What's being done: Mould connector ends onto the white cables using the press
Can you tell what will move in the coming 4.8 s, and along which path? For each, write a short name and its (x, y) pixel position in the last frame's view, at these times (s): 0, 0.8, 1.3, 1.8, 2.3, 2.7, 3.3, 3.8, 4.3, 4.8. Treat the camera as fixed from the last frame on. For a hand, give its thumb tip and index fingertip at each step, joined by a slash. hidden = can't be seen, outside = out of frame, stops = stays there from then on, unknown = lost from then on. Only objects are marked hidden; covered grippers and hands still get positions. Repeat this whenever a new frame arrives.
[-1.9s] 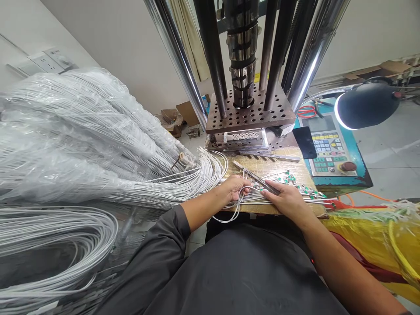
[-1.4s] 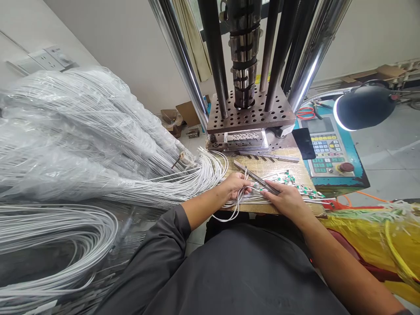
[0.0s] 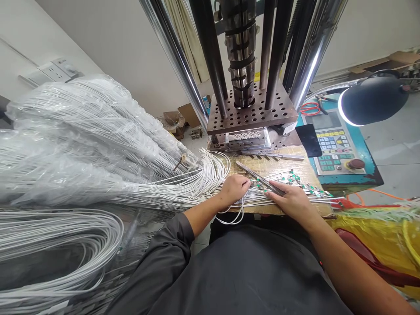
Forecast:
left hand: (251, 182)/(250, 188) (247, 168)/(249, 169) (243, 177)/(245, 179) (244, 177)/(245, 180) (243, 177)/(244, 179) (243, 178)/(244, 180) (243, 178)/(244, 181) (244, 176)/(243, 181) (255, 184)/(254, 170) (253, 183)/(255, 171)

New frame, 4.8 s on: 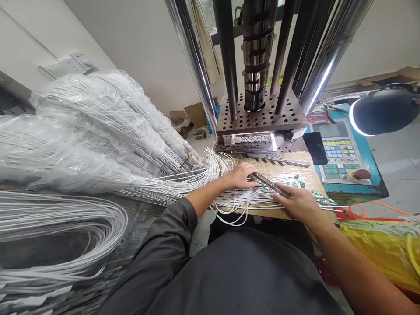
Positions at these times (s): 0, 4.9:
small bunch of white cables with connectors: (243, 203) (246, 160)
left hand: (258, 186)/(260, 174) (247, 141)/(249, 140)
right hand: (273, 193)/(273, 185) (249, 136)/(249, 128)

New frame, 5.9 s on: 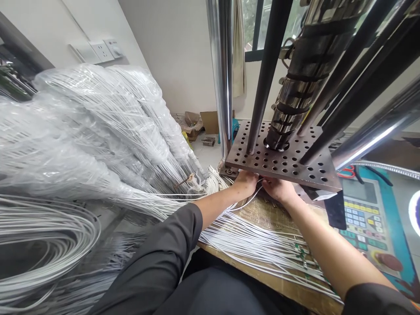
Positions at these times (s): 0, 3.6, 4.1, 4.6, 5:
left hand: (257, 177)/(259, 177) (210, 246)/(197, 229) (210, 244)/(196, 229) (201, 252)/(193, 230) (241, 250)/(251, 251)

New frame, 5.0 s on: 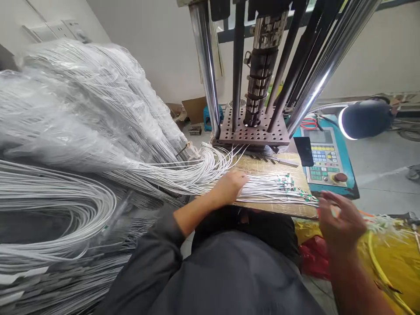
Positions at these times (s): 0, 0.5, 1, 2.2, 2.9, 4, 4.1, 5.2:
metal connector jig bar: (276, 160) (276, 160) (276, 160) (276, 160) (276, 160) (271, 162) (271, 162) (268, 164)
white cables with green connector boards: hidden (262, 175) (266, 168) (274, 168) (274, 174) stops
left hand: (240, 189)/(248, 189) (257, 178)/(254, 178) (261, 175)/(260, 174) (275, 168)/(268, 175) (287, 175)/(277, 181) (271, 174)/(268, 178) (271, 175)/(267, 178) (273, 177)/(269, 179)
right hand: (320, 202)/(325, 195) (299, 189)/(301, 180) (304, 188)/(307, 180) (314, 180)/(312, 173) (286, 165)/(279, 158) (283, 173)/(275, 162) stops

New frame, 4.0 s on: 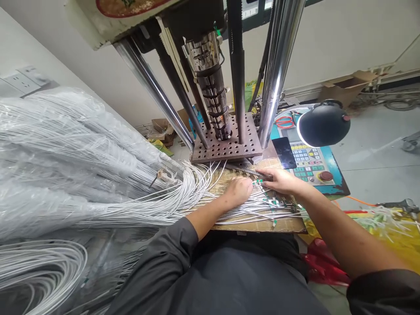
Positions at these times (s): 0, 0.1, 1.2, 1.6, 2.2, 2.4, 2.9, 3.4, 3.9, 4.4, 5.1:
white cables with green connector boards: (251, 184) (252, 185) (254, 186) (254, 185) (246, 177) (245, 175) (243, 184) (243, 185) (243, 185) (242, 183) (235, 182)
left hand: (251, 186)/(249, 190) (251, 186)/(249, 190) (254, 188)/(251, 191) (254, 188)/(251, 191) (249, 174)/(246, 181) (250, 170)/(248, 176) (240, 183)/(242, 187) (240, 183)/(242, 187) (240, 182)/(241, 187) (239, 182)/(241, 187) (239, 179)/(238, 181)
right hand: (263, 182)/(254, 171) (262, 185)/(253, 172) (261, 183)/(254, 172) (261, 182)/(254, 172) (258, 183)/(254, 172) (257, 183)/(253, 172) (257, 183)/(254, 172) (257, 183)/(253, 172) (257, 183)/(254, 172) (254, 181)/(253, 173) (247, 179)/(257, 177)

